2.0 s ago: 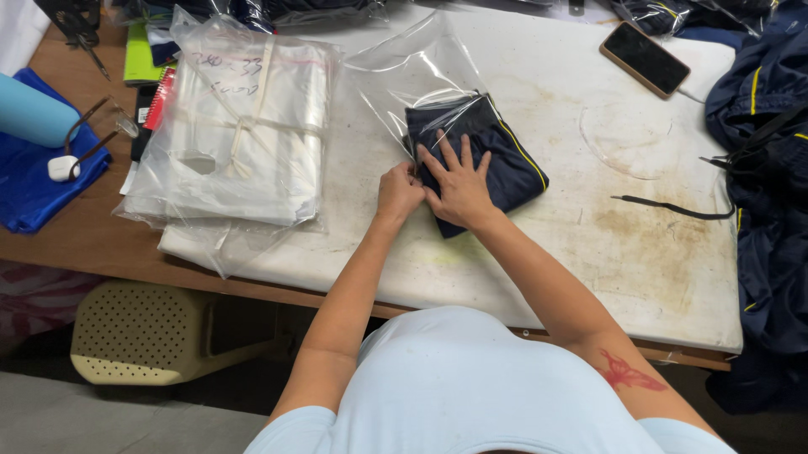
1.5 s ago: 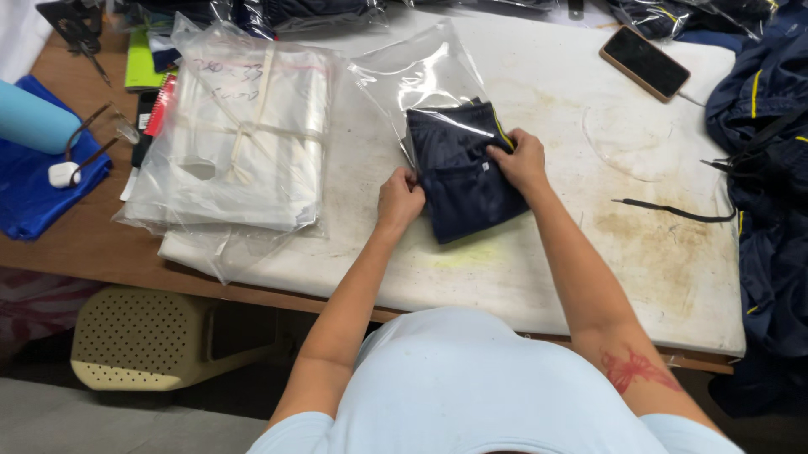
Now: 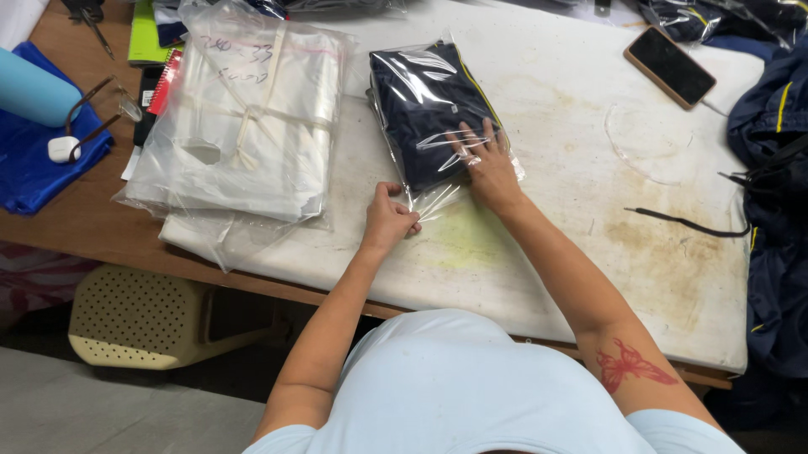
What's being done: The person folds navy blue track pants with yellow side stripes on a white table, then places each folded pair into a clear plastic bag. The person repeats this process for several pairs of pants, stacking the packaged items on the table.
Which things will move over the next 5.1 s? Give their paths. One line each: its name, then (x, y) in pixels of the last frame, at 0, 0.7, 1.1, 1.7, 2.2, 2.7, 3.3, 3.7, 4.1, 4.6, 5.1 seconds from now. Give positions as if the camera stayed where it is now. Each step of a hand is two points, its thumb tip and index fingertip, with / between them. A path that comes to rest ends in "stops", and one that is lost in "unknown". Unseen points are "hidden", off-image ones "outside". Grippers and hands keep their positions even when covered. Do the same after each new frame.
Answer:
folded navy track pants with yellow stripe: (432, 116) (413, 111) (437, 121) (459, 135) (459, 135) (459, 135) (459, 135) (459, 135) (459, 135) (448, 166) (436, 174)
clear plastic bag: (437, 124) (417, 119) (427, 130) (447, 128) (448, 127) (446, 136) (444, 129) (444, 146) (446, 154) (436, 156) (435, 160)
thin adhesive backing strip: hidden hidden (471, 196) (465, 210) (473, 207) (469, 217) (473, 214) (476, 228) (757, 385) (755, 403) (755, 403)
left hand: (415, 212)/(399, 189) (406, 220)/(388, 193) (428, 135)/(412, 88) (408, 205)/(376, 142) (398, 201)/(378, 164) (396, 201)/(384, 166) (399, 207)/(384, 174) (402, 217)/(388, 178) (374, 238)/(384, 197) (383, 234)/(390, 235) (375, 214)/(374, 223)
right hand: (471, 170)/(443, 132) (446, 175)/(419, 132) (492, 202)/(497, 192) (495, 202)/(501, 193) (427, 212)/(426, 206) (440, 238)/(432, 228) (417, 222)/(419, 217) (440, 241)/(440, 239) (702, 365)/(731, 365) (509, 226)/(494, 209) (494, 200)/(490, 210)

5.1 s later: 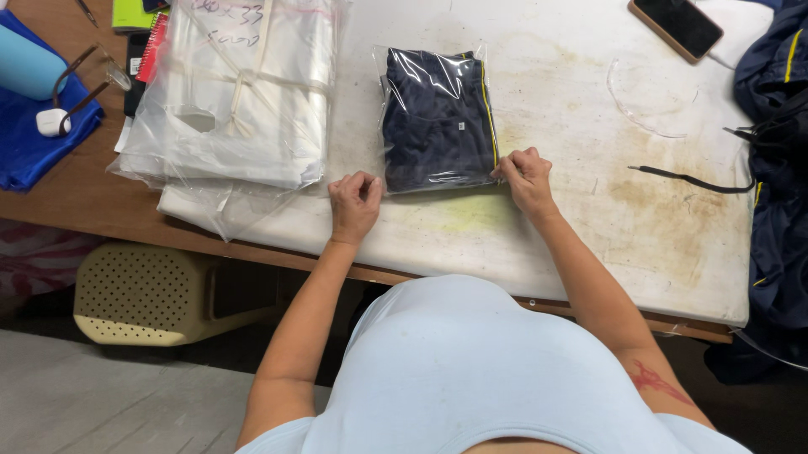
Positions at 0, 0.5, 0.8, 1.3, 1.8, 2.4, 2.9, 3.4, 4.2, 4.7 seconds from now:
folded navy track pants with yellow stripe: (439, 120) (442, 123) (445, 128) (436, 127) (435, 122) outside hidden hidden hidden hidden
clear plastic bag: (439, 120) (437, 125) (437, 131) (439, 130) (448, 127) outside hidden hidden hidden hidden
navy track pants with yellow stripes and white lettering: hidden hidden hidden hidden hidden hidden outside outside (535, 206) (584, 224)
left hand: (380, 178)/(379, 187) (376, 173)/(373, 175) (396, 160)/(388, 124) (427, 148)/(393, 111) (430, 139)/(395, 122) outside (468, 181)/(465, 156) (558, 178)/(569, 187) (345, 146)/(355, 173) (369, 186)/(320, 153)
right hand: (500, 161)/(497, 171) (493, 161)/(501, 161) (490, 164)/(497, 164) (496, 166)/(504, 172) (516, 159)/(520, 164) (541, 177)/(545, 185) outside (624, 234)/(630, 223) (596, 190)/(615, 189) (495, 281)/(504, 265)

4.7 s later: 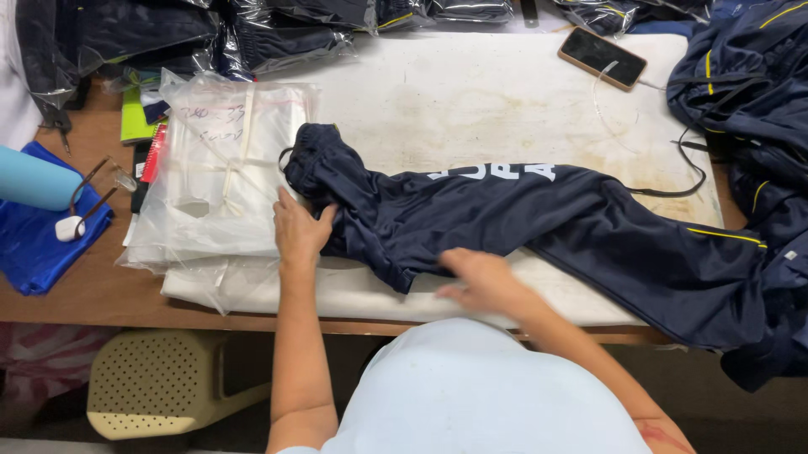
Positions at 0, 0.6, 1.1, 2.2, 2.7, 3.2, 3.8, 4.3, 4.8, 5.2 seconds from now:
navy track pants with yellow stripes and white lettering: (518, 214) (536, 162) (549, 170) (550, 170) (560, 164) (479, 205) (476, 217) (449, 165) (443, 203) (443, 203)
left hand: (327, 213)/(279, 189) (353, 178)/(314, 159) (400, 144)/(384, 140) (405, 147)/(390, 116) (426, 117)/(415, 40) (241, 194)/(237, 178) (257, 184)/(248, 170) (246, 218)/(215, 214) (164, 225)/(151, 213) (179, 243)/(165, 207)
right hand: (452, 283)/(458, 266) (652, 192)/(686, 182) (641, 215)/(663, 200) (423, 216)/(429, 191) (448, 194)/(478, 150) (667, 188)/(672, 170) (694, 183)/(697, 182) (637, 244)/(648, 222) (751, 252)/(754, 254) (631, 330)/(647, 297)

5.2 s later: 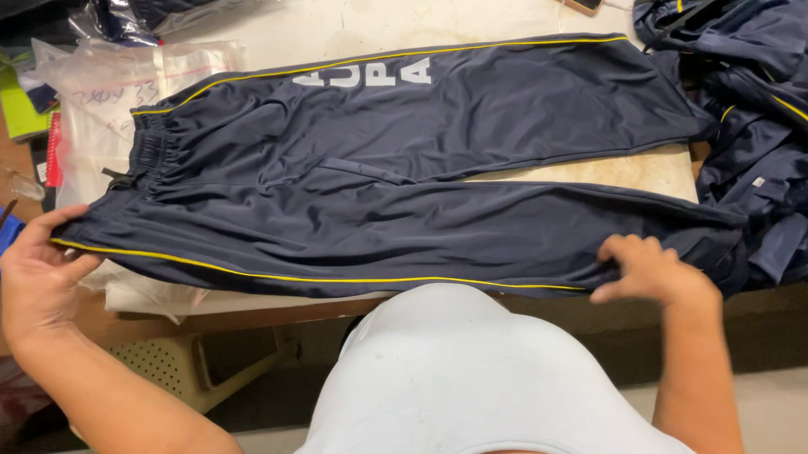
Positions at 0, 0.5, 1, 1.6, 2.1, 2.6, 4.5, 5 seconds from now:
navy track pants with yellow stripes and white lettering: (398, 179) (401, 186) (416, 148) (419, 138) (410, 138) (383, 74) (415, 186) (419, 185)
left hand: (101, 250)/(74, 211) (51, 186)/(61, 186) (150, 152)/(141, 125) (182, 119)/(196, 111) (125, 130)/(122, 107) outside (137, 205)/(87, 179) (368, 131)/(375, 120)
right hand: (603, 285)/(617, 251) (763, 195)/(752, 192) (669, 99)/(664, 82) (630, 94)/(626, 79) (688, 120)/(697, 108) (716, 144)/(721, 142) (677, 188)/(698, 192) (426, 175)/(419, 143)

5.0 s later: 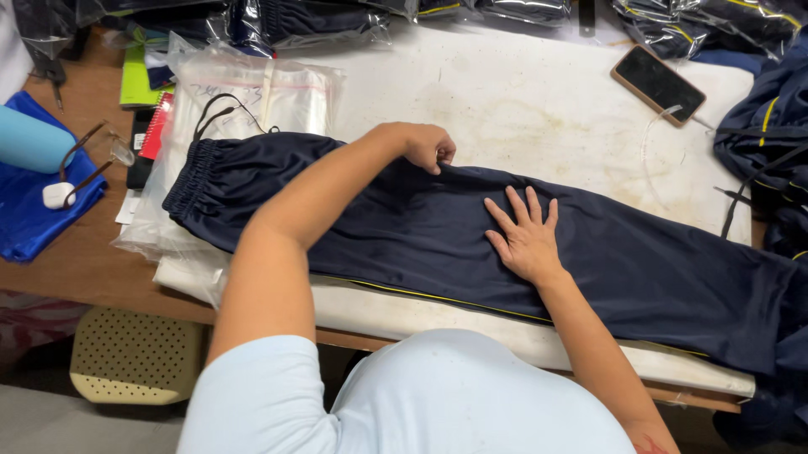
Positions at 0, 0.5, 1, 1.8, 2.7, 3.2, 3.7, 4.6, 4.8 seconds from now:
navy track pants with yellow stripes and white lettering: (473, 240) (470, 241) (480, 222) (455, 237) (486, 229) (458, 221) (461, 235) (464, 237) (454, 228)
left hand: (435, 176)/(443, 167) (386, 160)/(398, 138) (232, 154)/(253, 126) (204, 253)/(209, 255) (422, 178)/(437, 149) (423, 293)/(427, 283) (362, 151)/(368, 132) (218, 164)/(229, 146) (352, 190)/(363, 163)
right hand: (484, 234)/(485, 201) (490, 238)/(489, 206) (425, 146)/(434, 107) (414, 261)/(401, 257) (748, 292)/(785, 278) (740, 290)/(790, 298) (761, 272)/(763, 258) (750, 310)/(755, 298) (746, 281)/(765, 281)

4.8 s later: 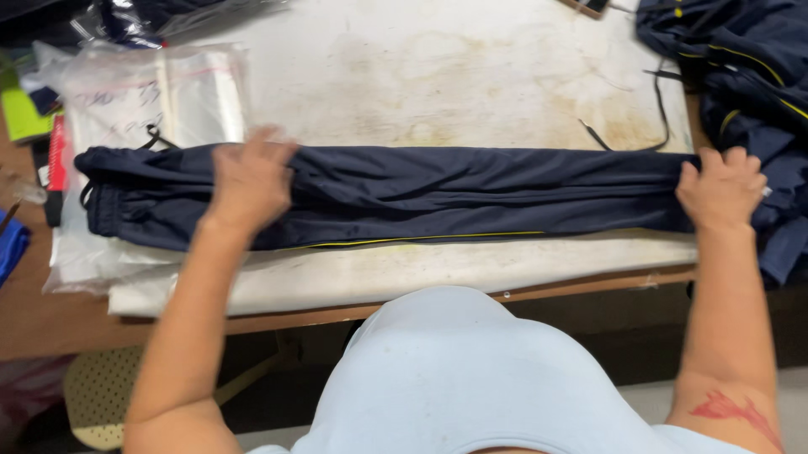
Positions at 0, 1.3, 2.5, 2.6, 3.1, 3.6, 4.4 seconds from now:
navy track pants with yellow stripes and white lettering: (410, 193) (421, 204) (409, 195) (406, 197) (385, 194) (310, 191) (438, 179)
left hand: (288, 175)/(292, 144) (516, 212)/(517, 185) (584, 173)/(585, 144) (585, 176)/(592, 143) (633, 210)/(595, 158) (275, 157)/(269, 127) (328, 157)/(309, 165)
right hand: (685, 172)/(701, 168) (722, 195)/(718, 174) (609, 166)/(621, 137) (596, 168)/(608, 139) (614, 162)/(630, 161) (484, 143)/(483, 140) (536, 164)/(559, 145)

